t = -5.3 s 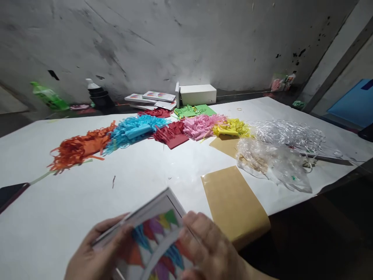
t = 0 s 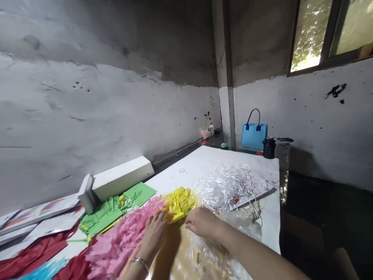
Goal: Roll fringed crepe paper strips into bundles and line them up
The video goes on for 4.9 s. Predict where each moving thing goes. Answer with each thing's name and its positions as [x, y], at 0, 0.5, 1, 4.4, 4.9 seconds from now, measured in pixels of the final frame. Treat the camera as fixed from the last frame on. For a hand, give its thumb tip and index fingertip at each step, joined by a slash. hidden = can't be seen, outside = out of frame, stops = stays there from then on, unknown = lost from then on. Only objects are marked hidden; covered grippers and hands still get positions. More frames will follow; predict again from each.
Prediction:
yellow fringed paper stack: [178, 205] [169, 207] [161, 202] [170, 213] [170, 213]
light green fringed paper strip: hidden [178, 217] [173, 215] outside outside
left hand: [164, 223]/[170, 215] [153, 211]/[150, 217] [150, 197]/[146, 203] unknown
right hand: [185, 228]/[187, 225] [200, 201]/[200, 196] [178, 215]/[180, 211] outside outside

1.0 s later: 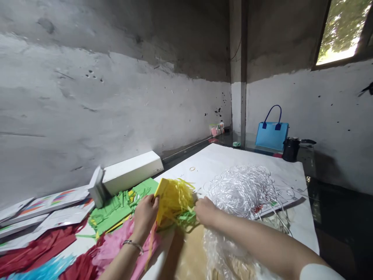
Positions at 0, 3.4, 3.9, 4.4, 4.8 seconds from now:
yellow fringed paper stack: [173, 202] [184, 216] stops
right hand: [192, 218]/[194, 213] outside unknown

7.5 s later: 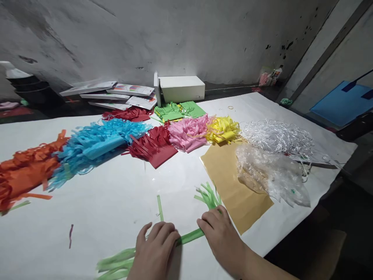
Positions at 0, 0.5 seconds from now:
right hand: [205, 226]/[198, 225] [201, 229]/[202, 234]

